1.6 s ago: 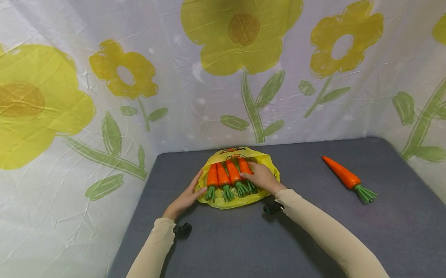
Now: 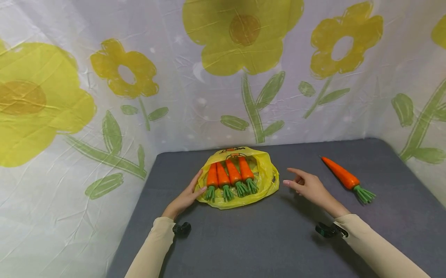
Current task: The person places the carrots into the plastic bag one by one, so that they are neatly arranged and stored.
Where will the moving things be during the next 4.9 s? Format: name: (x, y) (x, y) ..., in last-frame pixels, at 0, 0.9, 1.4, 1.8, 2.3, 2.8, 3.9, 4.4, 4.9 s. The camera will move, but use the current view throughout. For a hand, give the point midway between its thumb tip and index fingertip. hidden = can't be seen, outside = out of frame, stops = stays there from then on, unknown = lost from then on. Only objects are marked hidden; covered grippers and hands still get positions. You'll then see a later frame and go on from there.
orange toy carrot with green top: (347, 178) (347, 178) (347, 178) (347, 178) (347, 178) (347, 178) (336, 176) (319, 174) (300, 178)
right hand: (280, 175) (333, 166) (342, 168) (345, 174) (345, 178) (345, 179) (332, 176) (316, 175) (297, 180)

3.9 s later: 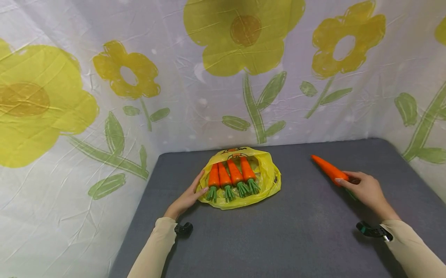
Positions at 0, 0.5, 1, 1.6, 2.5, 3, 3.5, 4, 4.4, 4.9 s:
orange toy carrot with green top: (338, 176) (320, 174) (302, 178) (283, 183) (267, 181) (263, 176) (259, 171) (257, 168) stops
right hand: (334, 177) (318, 175) (299, 180) (280, 185) (263, 181) (259, 176) (255, 171) stops

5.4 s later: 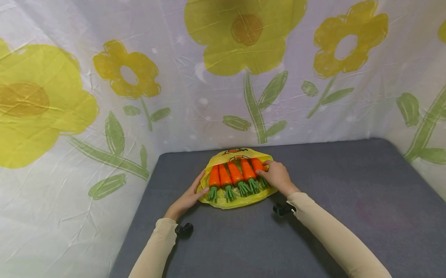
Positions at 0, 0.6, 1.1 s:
right hand: (255, 168) (255, 167) (261, 161)

